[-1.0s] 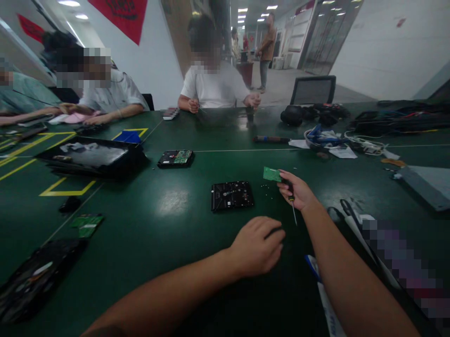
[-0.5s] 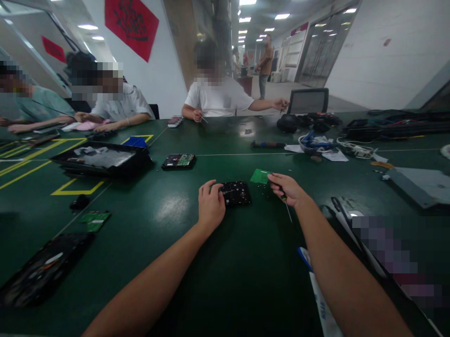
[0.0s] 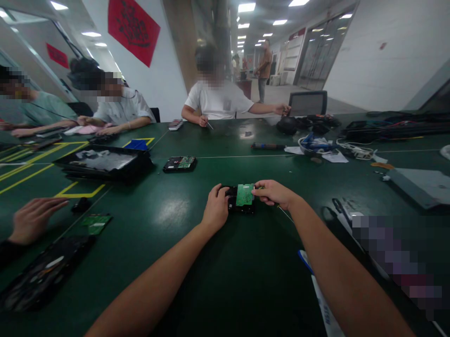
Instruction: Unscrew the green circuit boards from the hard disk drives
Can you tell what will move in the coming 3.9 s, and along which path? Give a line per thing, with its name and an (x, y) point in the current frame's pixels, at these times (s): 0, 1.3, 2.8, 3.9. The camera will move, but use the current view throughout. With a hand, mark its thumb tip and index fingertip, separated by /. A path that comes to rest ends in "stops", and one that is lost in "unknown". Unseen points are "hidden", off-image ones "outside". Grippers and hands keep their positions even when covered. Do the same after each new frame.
black hard disk drive: (236, 199) (234, 199) (234, 193) (236, 190)
green circuit board: (245, 195) (246, 195) (235, 196) (235, 193)
black and yellow screwdriver: (273, 199) (277, 184) stops
left hand: (226, 196)/(229, 187) (259, 210)/(254, 198) (249, 209)/(246, 194) (244, 204)/(245, 197)
right hand: (252, 192)/(252, 191) (269, 186)/(268, 184) (264, 191)/(264, 188) (269, 188)/(267, 188)

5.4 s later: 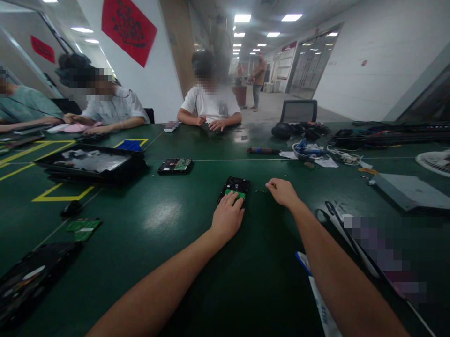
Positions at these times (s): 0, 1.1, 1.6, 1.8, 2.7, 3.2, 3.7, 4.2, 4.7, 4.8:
black hard disk drive: (234, 193) (234, 193) (234, 193) (235, 193) (232, 193) (227, 192) (227, 203) (229, 201) (229, 204) (228, 206)
green circuit board: (234, 197) (234, 197) (234, 197) (235, 199) (231, 198) (222, 196) (218, 199) (219, 197) stops
left hand: (243, 208)/(244, 198) (243, 208)/(244, 198) (243, 209)/(243, 198) (243, 207)/(236, 194) (238, 206)/(227, 192) (223, 207)/(222, 193) (207, 205)/(220, 192) (246, 209)/(228, 194) (236, 224)/(235, 200) (231, 229)/(236, 202)
right hand: (267, 185)/(267, 187) (271, 190)/(270, 190) (273, 190)/(270, 189) (270, 191)/(267, 190) (267, 188)/(264, 186) (259, 190)/(258, 190) (262, 187)/(261, 187) (259, 191)/(260, 189) (269, 187)/(266, 188) (267, 190)/(266, 190)

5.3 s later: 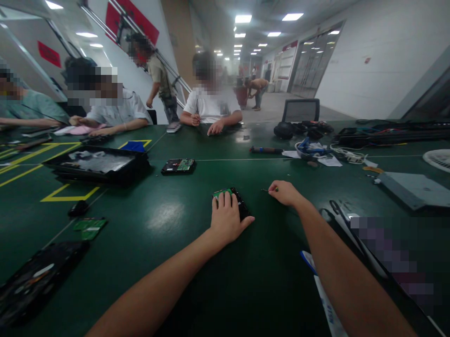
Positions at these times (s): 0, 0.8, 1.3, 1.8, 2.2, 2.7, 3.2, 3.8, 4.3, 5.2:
black hard disk drive: (231, 205) (232, 207) (232, 205) (238, 204) (239, 205) (241, 204) (239, 200) stops
green circuit board: (224, 195) (232, 196) (232, 195) (243, 196) (244, 197) (246, 198) (245, 194) stops
left hand: (255, 215)/(238, 195) (226, 227)/(241, 202) (248, 217)/(236, 197) (243, 219)/(246, 197) (245, 219)/(244, 190) (244, 220)/(241, 192) (238, 213)/(236, 189) (240, 213)/(240, 196) (238, 212)/(240, 195) (238, 210)/(238, 191)

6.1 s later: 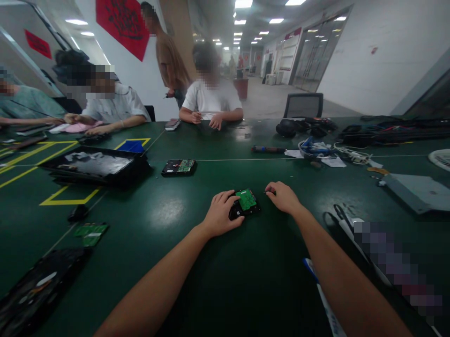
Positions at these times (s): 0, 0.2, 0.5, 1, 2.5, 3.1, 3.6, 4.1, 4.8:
black hard disk drive: (240, 205) (241, 205) (240, 206) (243, 204) (234, 200) (234, 200) (229, 195) (230, 196) (228, 202)
green circuit board: (246, 198) (247, 199) (247, 200) (250, 200) (234, 207) (233, 207) (225, 199) (221, 198) (218, 199)
left hand: (242, 218)/(242, 197) (242, 219)/(242, 198) (243, 219)/(241, 198) (246, 220)/(246, 192) (224, 217)/(239, 206) (242, 216)/(237, 209) (230, 208)/(223, 197) (221, 210)/(224, 196) (220, 212)/(220, 194)

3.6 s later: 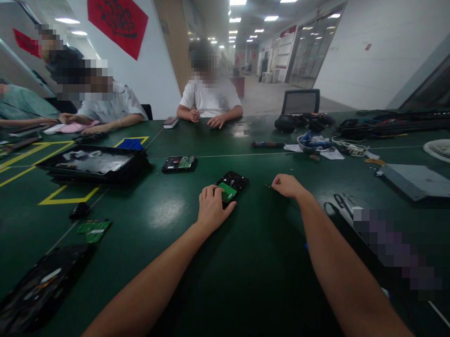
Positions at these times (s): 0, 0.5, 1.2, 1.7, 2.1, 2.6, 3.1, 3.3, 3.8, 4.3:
black hard disk drive: (230, 188) (231, 190) (229, 195) (232, 201) (233, 201) (234, 201) (233, 201) (233, 201) (235, 200) (243, 195)
green circuit board: (226, 192) (222, 192) (220, 193) (223, 195) (224, 194) (225, 195) (224, 195) (224, 194) (228, 191) (241, 185)
left hand: (232, 201)/(225, 191) (223, 203)/(225, 190) (222, 205)/(221, 187) (218, 208)/(225, 188) (217, 192)/(218, 189) (218, 194)/(219, 191) (218, 209)/(224, 189) (220, 210)/(222, 183) (225, 205)/(226, 182) (230, 191)/(234, 177)
right hand: (273, 185)/(274, 187) (274, 185)/(274, 186) (275, 184)/(275, 187) (274, 185)/(272, 187) (275, 184)/(273, 188) (276, 186)/(275, 189) (274, 182)/(274, 184) (268, 183)/(269, 183) (250, 191)/(247, 192) (262, 196)/(259, 199)

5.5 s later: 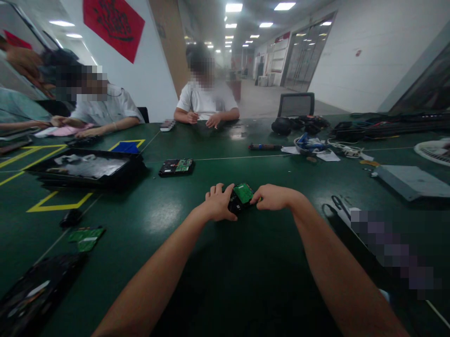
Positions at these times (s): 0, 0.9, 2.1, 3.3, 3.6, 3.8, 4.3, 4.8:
green circuit board: (243, 193) (246, 207) (244, 201) stops
black and yellow screwdriver: hidden (266, 188) (262, 186) (259, 188) (259, 188) (259, 188) (259, 187) (269, 172)
left hand: (237, 219)/(235, 184) (233, 221)/(239, 197) (247, 210)/(246, 191) unknown
right hand: (260, 206)/(252, 209) (260, 194)/(260, 194) (256, 189)/(255, 191) (254, 194)/(252, 193) (254, 194)/(253, 193) (254, 193)/(252, 193) (254, 193)/(252, 194) (265, 173)/(262, 164)

